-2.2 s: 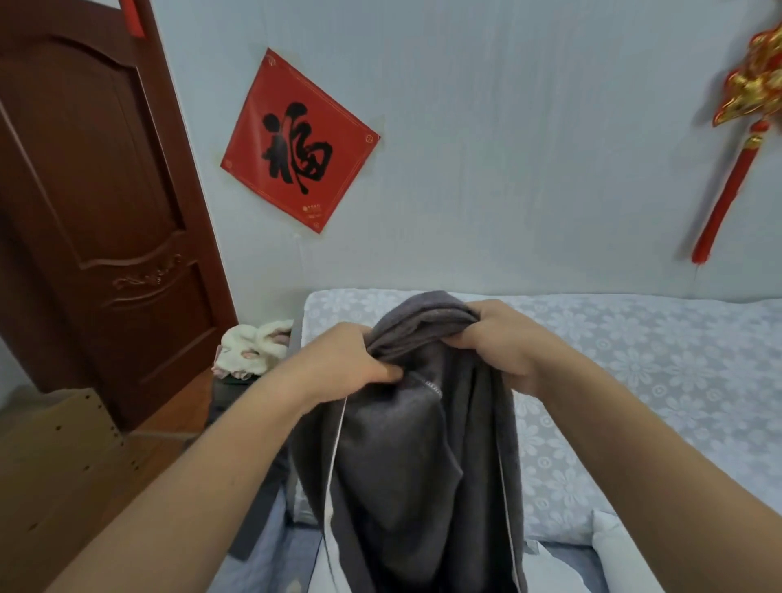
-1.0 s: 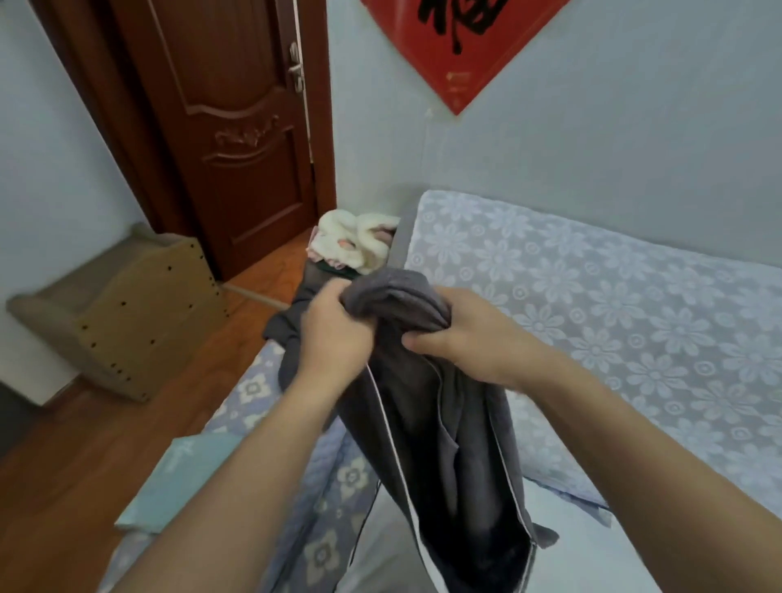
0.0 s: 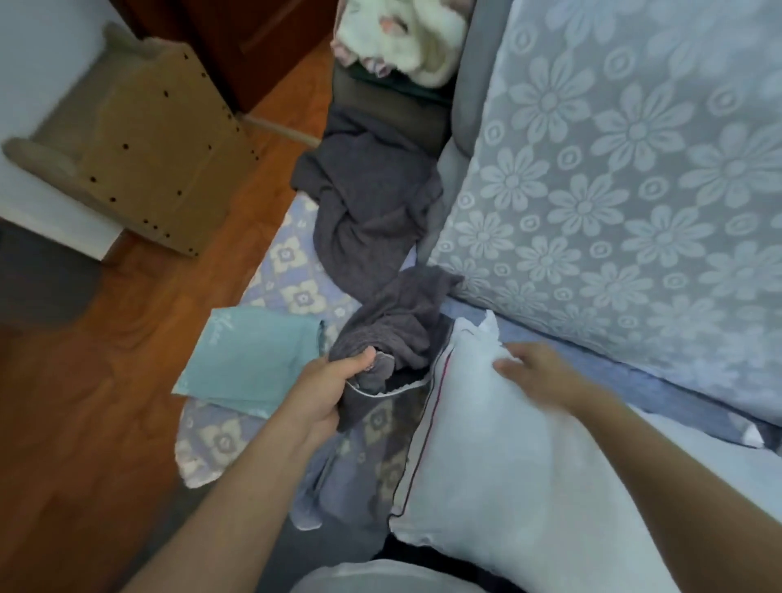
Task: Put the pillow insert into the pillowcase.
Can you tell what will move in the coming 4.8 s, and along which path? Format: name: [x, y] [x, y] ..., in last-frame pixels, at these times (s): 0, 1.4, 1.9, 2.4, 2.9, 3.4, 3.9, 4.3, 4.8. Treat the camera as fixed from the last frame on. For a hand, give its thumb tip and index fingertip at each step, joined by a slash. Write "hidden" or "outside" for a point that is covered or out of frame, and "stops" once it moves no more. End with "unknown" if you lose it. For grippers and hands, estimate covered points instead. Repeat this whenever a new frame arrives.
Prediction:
dark gray zippered pillowcase: [391, 333] [539, 452] [547, 480] [549, 544] [547, 554] [566, 562] [556, 548] [558, 534] [683, 587]
white pillow insert with dark red piping: [532, 477] [663, 542] [662, 560] [656, 555] [666, 553] [669, 551] [693, 553] [706, 559] [689, 583]
left hand: [375, 355]/[378, 356] [574, 462]/[584, 457] [566, 503]/[578, 510] [571, 571]/[598, 564] [584, 514]/[580, 503] [627, 520]/[656, 512] [626, 586]/[650, 531] [605, 558]/[603, 529] [535, 488]/[536, 502]
right hand: [495, 360]/[504, 374] [682, 466]/[664, 493] [621, 498]/[683, 580] [604, 494]/[618, 535] [586, 499]/[613, 520] [619, 503]/[624, 488] [658, 522]/[637, 505] [646, 541]/[617, 511] outside

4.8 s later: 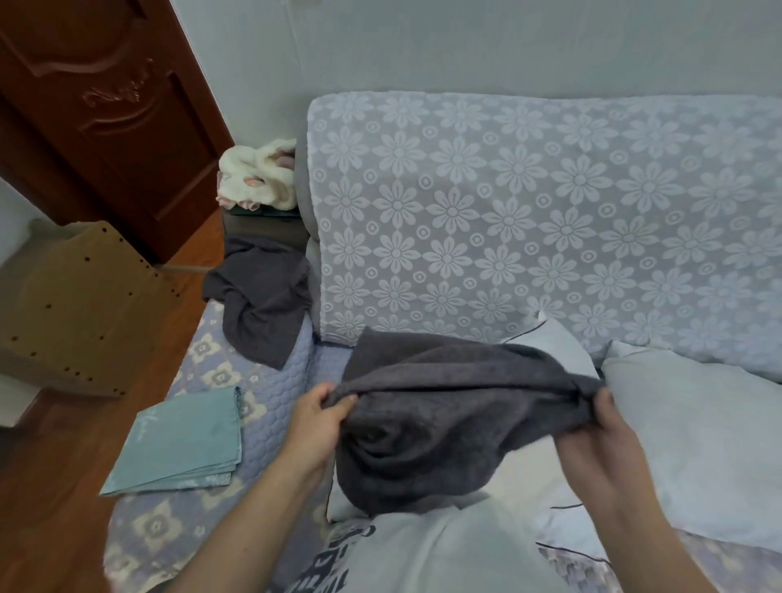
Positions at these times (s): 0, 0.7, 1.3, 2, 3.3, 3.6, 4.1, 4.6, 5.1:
dark gray zippered pillowcase: [440, 416] [489, 470] [490, 431] [487, 417] [548, 428] [536, 425] [535, 383] [659, 183] [495, 231]
white pillow insert with dark red piping: [519, 465] [509, 481] [517, 456] [543, 477] [487, 476] [519, 477] [518, 483] [596, 358] [418, 330]
left hand: [355, 396]/[355, 402] [432, 481]/[463, 459] [376, 400]/[381, 398] [384, 354]/[392, 353] [481, 399]/[471, 418] [445, 388]/[470, 395] [432, 382]/[451, 384] [473, 166]/[475, 122] [360, 100]/[368, 101]
right hand: [591, 385]/[574, 374] [488, 373]/[509, 372] [648, 372]/[638, 379] [637, 444]/[630, 441] [565, 362]/[567, 372] [582, 338]/[595, 361] [598, 274]/[613, 311] outside [661, 152]/[624, 166]

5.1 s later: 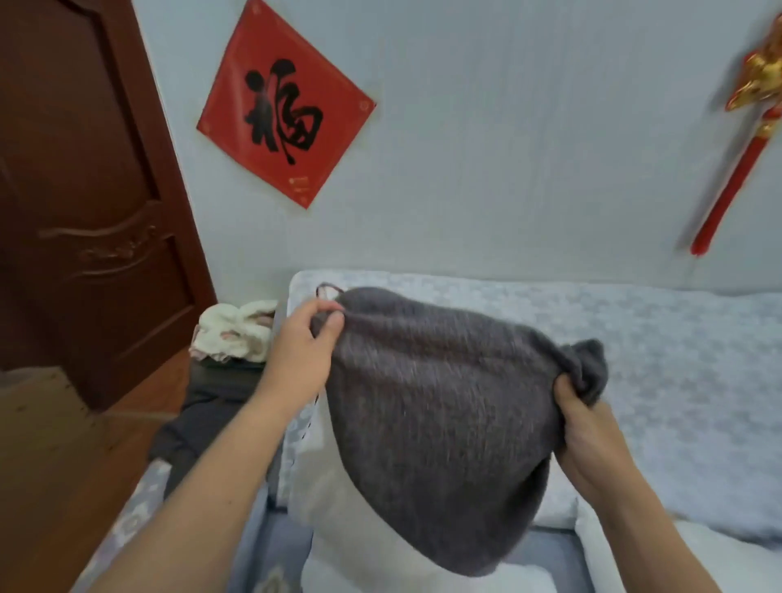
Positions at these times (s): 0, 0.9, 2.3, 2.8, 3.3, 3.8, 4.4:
dark gray zippered pillowcase: [446, 416] [436, 496] [440, 424] outside outside outside outside
white pillow insert with dark red piping: [385, 514] outside [490, 581] outside outside outside outside
left hand: [340, 311]/[346, 312] [298, 392]/[310, 392] [355, 460]/[346, 452] outside outside outside outside
right hand: [552, 366]/[534, 366] [556, 444]/[538, 427] [454, 299]/[464, 295] outside outside outside outside

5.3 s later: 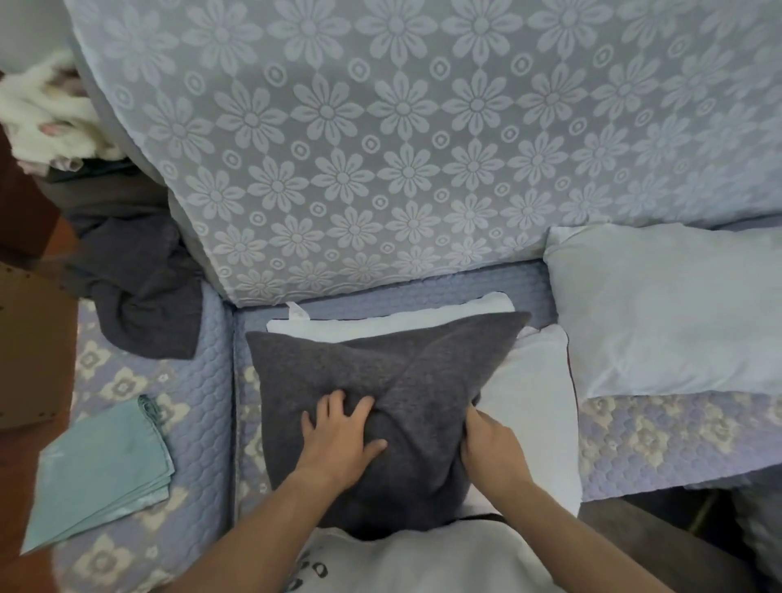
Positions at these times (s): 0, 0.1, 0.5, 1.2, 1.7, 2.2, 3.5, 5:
dark gray zippered pillowcase: [379, 410] [382, 412] [381, 424] [398, 447] [318, 412] [282, 388] [306, 404] [289, 415]
white pillow insert with dark red piping: [495, 410] [498, 409] [502, 410] [514, 437] [494, 374] [427, 381] [466, 398] [470, 395]
left hand: [380, 434]/[368, 401] [374, 417]/[370, 408] [389, 512]/[382, 508] [395, 448]/[378, 429] [315, 394]/[311, 386] [304, 419]/[293, 354] [308, 416]/[294, 348] [336, 427]/[336, 389]
right hand: [461, 426]/[455, 407] [459, 430]/[455, 418] [473, 441]/[469, 409] [503, 396]/[495, 406] [440, 346]/[435, 370] [358, 372]/[355, 394] [428, 416]/[425, 417] [390, 391]/[404, 396]

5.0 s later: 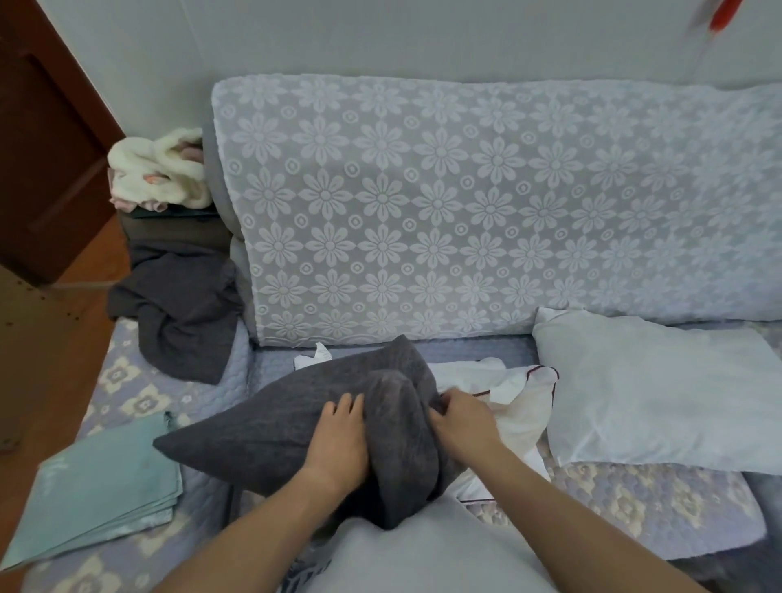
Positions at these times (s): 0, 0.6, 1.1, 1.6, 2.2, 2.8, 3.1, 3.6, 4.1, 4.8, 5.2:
dark gray zippered pillowcase: [336, 422] [356, 418] [369, 414] [364, 423] [373, 426] [372, 407] [396, 392] [349, 416] [365, 486] [367, 487] [349, 454]
white pillow insert with dark red piping: [489, 416] [453, 462] [405, 436] [400, 435] [403, 438] [432, 450] [444, 440] [417, 438] [411, 367] [421, 372] [423, 371]
left hand: [373, 438]/[373, 408] [332, 414]/[334, 428] [348, 405]/[342, 388] [414, 462]/[417, 377] [363, 436]/[370, 429] [361, 396]/[368, 380] [358, 381]/[361, 391] [381, 302]/[401, 297] [429, 416]/[406, 429] [423, 385]/[432, 386] [408, 363]/[397, 362]
right hand: [425, 406]/[435, 413] [507, 368]/[512, 386] [502, 371]/[495, 378] [505, 359]/[499, 381] [506, 378]/[492, 373] [491, 392]/[483, 389] [509, 357]/[503, 367] [453, 361]/[444, 352] [452, 361]/[445, 361] [426, 401]/[432, 410] [439, 370]/[413, 398]

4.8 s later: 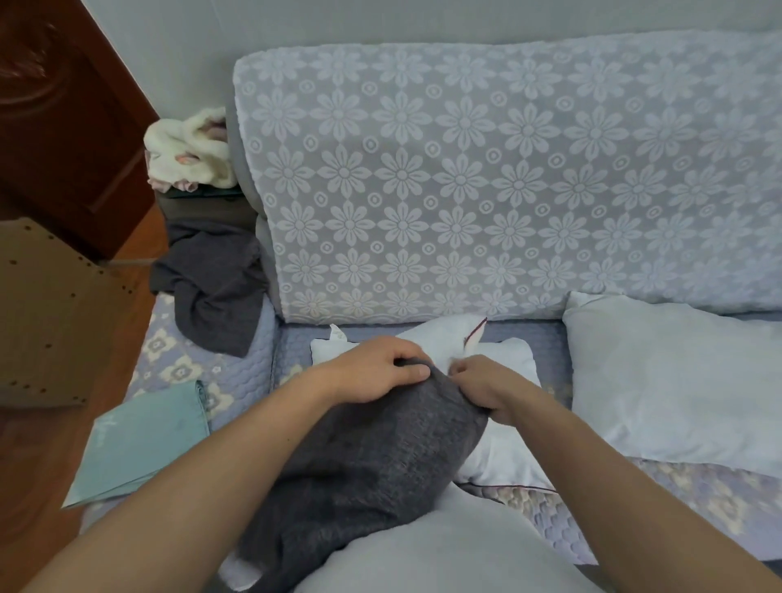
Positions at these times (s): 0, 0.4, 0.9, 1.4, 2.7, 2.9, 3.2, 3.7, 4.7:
dark gray zippered pillowcase: [367, 465] [350, 432] [341, 483] [315, 445] [394, 303] [395, 308] [385, 302] [387, 295] [387, 304]
white pillow insert with dark red piping: [428, 355] [428, 354] [413, 373] [363, 300] [371, 381] [366, 384] [359, 387] [360, 383] [368, 384]
left hand: [427, 368]/[437, 370] [413, 345]/[403, 344] [397, 383]/[376, 390] [379, 326]/[362, 317] [426, 336]/[412, 333] [433, 354]/[427, 345] [425, 385]/[435, 338] [426, 357]/[406, 342] [442, 408]/[414, 337]
right hand: [433, 384]/[439, 394] [444, 354]/[416, 381] [425, 421]/[434, 440] [352, 329]/[363, 353] [459, 321]/[473, 306] [455, 338]/[469, 326] [464, 324]/[469, 335] [470, 332]/[470, 325] [459, 330]/[442, 325]

